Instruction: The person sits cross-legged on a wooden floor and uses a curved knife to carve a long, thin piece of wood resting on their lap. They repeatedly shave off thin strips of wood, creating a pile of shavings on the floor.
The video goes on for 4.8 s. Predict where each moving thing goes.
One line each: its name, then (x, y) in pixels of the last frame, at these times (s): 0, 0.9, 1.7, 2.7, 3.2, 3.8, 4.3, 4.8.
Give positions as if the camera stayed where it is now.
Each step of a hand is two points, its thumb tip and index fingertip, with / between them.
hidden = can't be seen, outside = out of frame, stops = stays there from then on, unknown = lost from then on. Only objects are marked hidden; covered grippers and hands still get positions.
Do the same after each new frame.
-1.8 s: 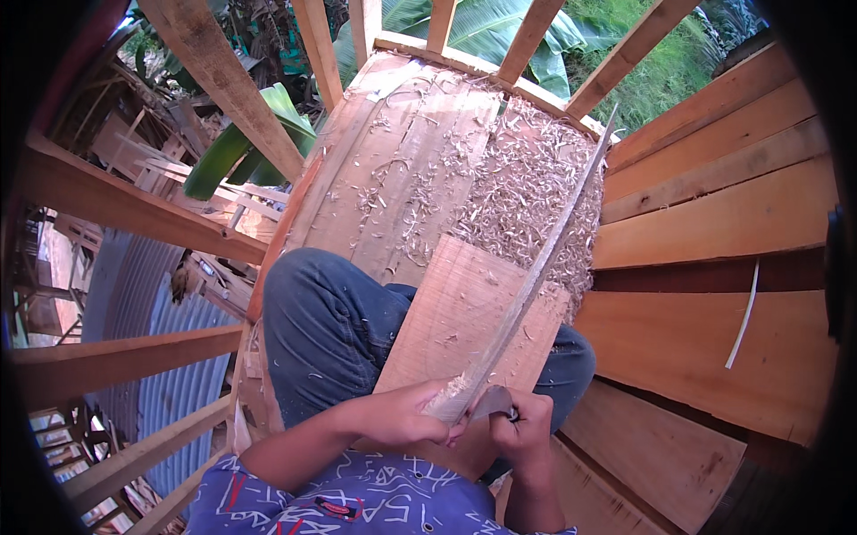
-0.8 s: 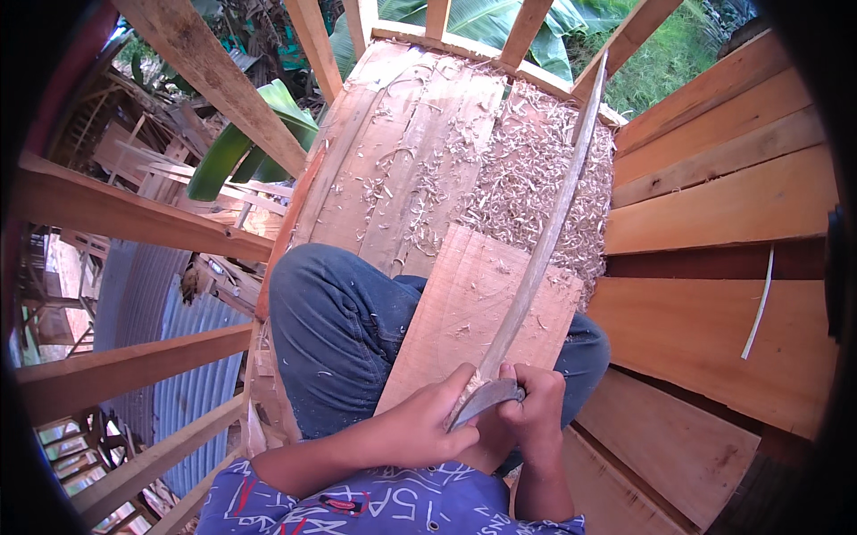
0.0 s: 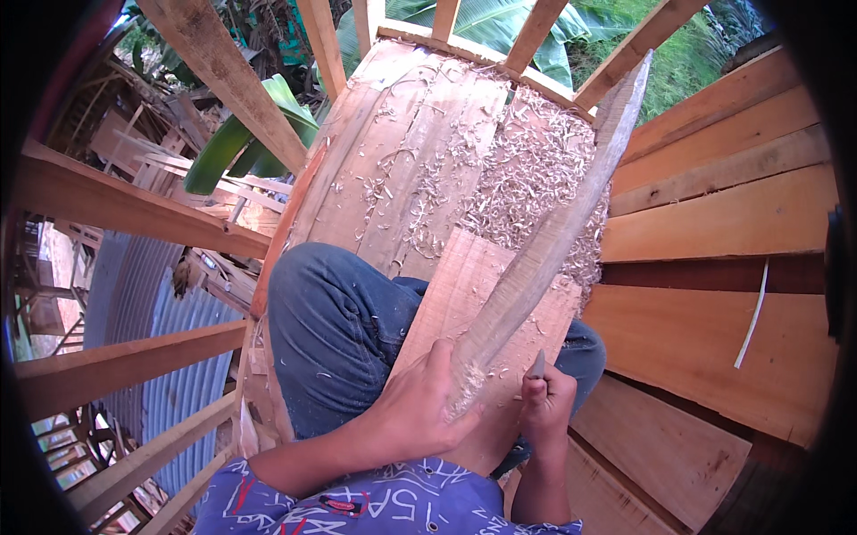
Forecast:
long carved piece of wood: (554, 241) (570, 294) (557, 284) (567, 280) (553, 274) (578, 309) (567, 280) (550, 285)
curved knife: (538, 366) (560, 366) (612, 350) (534, 376) (554, 373) (588, 342) (529, 379) (567, 347)
left hand: (474, 403)/(452, 356) (474, 443)/(458, 398) (468, 436)/(434, 385) (494, 443)/(477, 383) (491, 436)/(469, 376) (502, 455)/(479, 394) (496, 439)/(470, 378) (492, 425)/(462, 371)
right hand: (522, 374)/(525, 384) (556, 373)/(557, 380) (613, 356)/(589, 370) (544, 351)/(544, 373) (546, 357)/(551, 376) (578, 336)/(578, 356) (529, 355)/(532, 376) (562, 355)/(555, 376)

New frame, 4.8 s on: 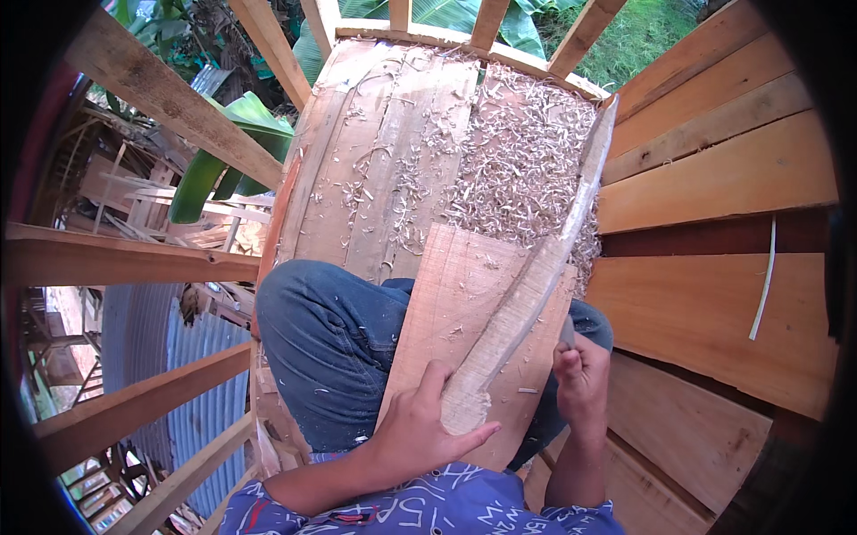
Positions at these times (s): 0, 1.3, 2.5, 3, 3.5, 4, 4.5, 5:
long carved piece of wood: (541, 272) (493, 311) (494, 320) (498, 323) (498, 317) (493, 320) (487, 314) (493, 311)
curved knife: (568, 334) (478, 400) (456, 415) (518, 377) (484, 393) (465, 409) (466, 401) (465, 396)
left hand: (495, 425)/(457, 373) (430, 439)/(425, 404) (432, 443)/(431, 428) (432, 447)/(429, 428) (432, 440)/(430, 425) (431, 441)/(427, 425) (428, 437)/(428, 413) (429, 436)/(428, 411)
right hand: (561, 346)/(559, 365) (475, 413)/(509, 425) (471, 418)/(513, 425) (507, 396)/(545, 412) (475, 408)/(518, 417) (480, 407)/(522, 420) (469, 413)/(512, 424) (474, 400)/(517, 412)

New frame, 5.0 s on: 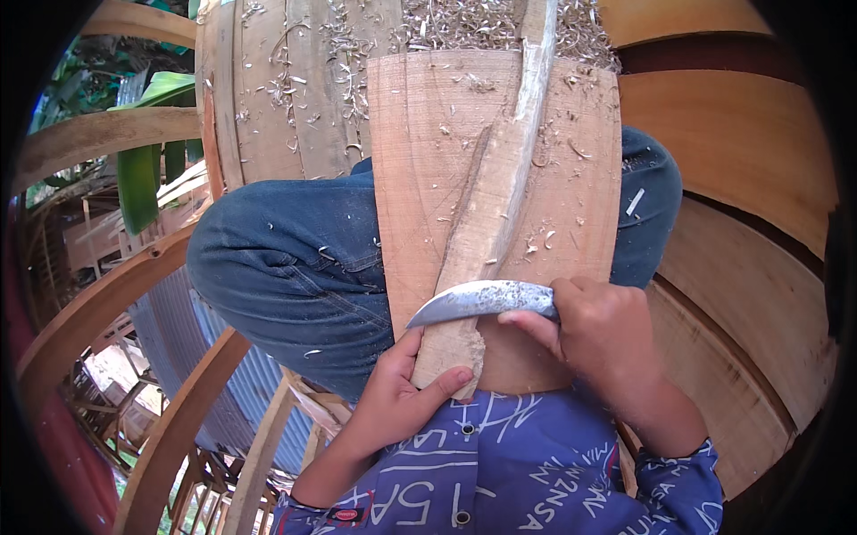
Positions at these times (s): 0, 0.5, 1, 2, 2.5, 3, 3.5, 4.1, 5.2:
long carved piece of wood: (506, 163) (507, 165) (486, 154) (505, 182) (558, 221) (543, 189) (535, 175) (508, 139) (565, 86)
curved knife: (502, 297) (502, 298) (535, 267) (518, 318) (618, 185) (586, 232) (520, 350) (521, 328) (547, 235)
left hand: (468, 367)/(459, 326) (468, 368)/(457, 326) (468, 366)/(414, 307) (477, 417)/(467, 332) (497, 444)/(486, 338) (504, 445)/(480, 367) (498, 439)/(475, 336) (498, 425)/(454, 316) (516, 434)/(503, 323)
right hand: (516, 301)/(577, 303) (529, 292)/(589, 295) (540, 296)/(580, 287) (512, 344)/(580, 327) (594, 235)/(628, 255) (566, 287)/(614, 292) (545, 341)/(595, 324) (541, 331)/(587, 300) (592, 312)/(598, 269)

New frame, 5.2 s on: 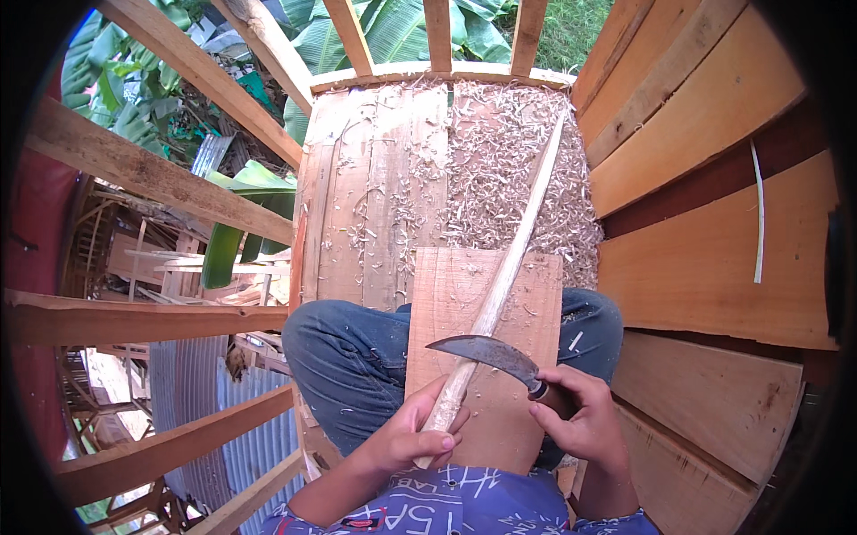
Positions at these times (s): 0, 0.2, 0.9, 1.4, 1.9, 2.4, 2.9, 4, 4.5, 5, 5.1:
long carved piece of wood: (505, 278) (494, 266) (508, 265) (511, 261) (515, 263) (524, 278) (533, 274) (509, 271) (515, 277) (507, 275) (510, 281)
curved knife: (502, 357) (499, 364) (507, 358) (546, 335) (516, 369) (554, 350) (592, 294) (531, 359) (522, 384) (514, 392) (521, 383)
left hand: (458, 443)/(467, 398) (461, 439)/(466, 388) (468, 449)/(472, 379) (464, 456)/(467, 380) (471, 445)/(451, 388) (480, 467)/(446, 408) (483, 462)/(446, 407) (496, 456)/(461, 395) (495, 462)/(468, 399) stops
right hand: (527, 403)/(534, 379) (524, 417)/(527, 385) (520, 400)/(523, 382) (527, 390)/(533, 376) (518, 396)/(533, 391) (554, 378)/(567, 383) (582, 331)/(599, 352) (521, 372)/(557, 373) (522, 379)/(547, 390) (536, 374)/(554, 390) (535, 373)/(552, 388)

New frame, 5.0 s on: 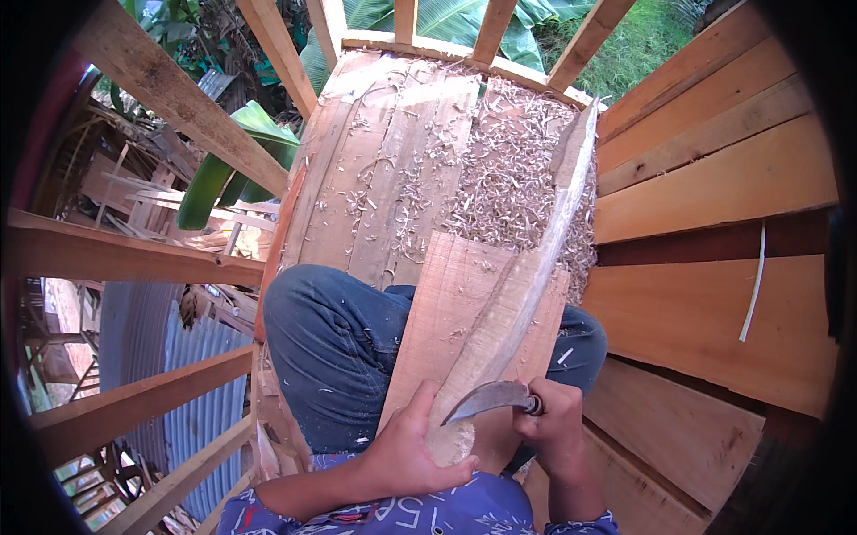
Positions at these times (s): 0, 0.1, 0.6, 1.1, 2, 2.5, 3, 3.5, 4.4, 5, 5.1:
long carved piece of wood: (526, 278) (529, 285) (558, 324) (552, 328) (529, 293) (481, 333) (486, 346) (489, 352) (481, 346) (477, 345) (484, 343)
curved knife: (502, 395) (510, 387) (624, 314) (587, 326) (512, 376) (497, 384) (557, 334) (546, 349) (507, 385) (477, 392) (504, 365)
left hand: (478, 459)/(453, 393) (482, 463)/(460, 394) (484, 488)/(467, 426) (480, 473)/(454, 416) (462, 440)/(432, 390) (422, 462)/(391, 415) (424, 475)/(396, 430) (427, 471)/(398, 436) (410, 472)/(396, 425) (403, 465)/(395, 419) (404, 466)/(397, 420)
right hand: (528, 380)/(542, 399) (526, 379)/(540, 396) (595, 321)/(600, 346) (576, 339)/(586, 360) (538, 380)/(547, 395) (516, 403)/(527, 402) (566, 364)/(579, 373) (562, 381)/(574, 385) (533, 403)/(545, 405) (510, 409)/(522, 404) (527, 389)/(539, 389)

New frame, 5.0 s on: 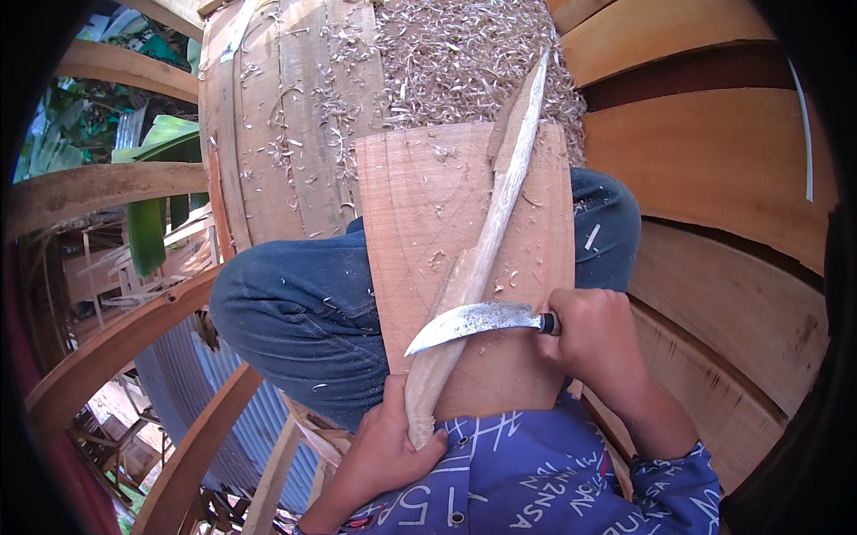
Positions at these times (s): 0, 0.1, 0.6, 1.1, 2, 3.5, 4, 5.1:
long carved piece of wood: (478, 257) (485, 251) (485, 243) (484, 259) (480, 250) (490, 259) (493, 257) (522, 189)
curved knife: (498, 316) (520, 270) (525, 262) (483, 320) (490, 299) (566, 201) (496, 325) (523, 281)
left hand: (440, 433)/(414, 380) (442, 434)/(416, 381) (440, 433)/(415, 381) (443, 433)/(418, 383) (435, 433)/(412, 382) (439, 434)/(414, 384) (442, 425)/(411, 379) (475, 399)/(416, 349)
right hand: (544, 326)/(557, 314) (558, 294)/(572, 288) (562, 292)/(582, 289) (536, 329)/(559, 319) (526, 312)/(567, 313) (582, 229)/(615, 263) (518, 342)/(563, 340) (497, 328)/(503, 270)

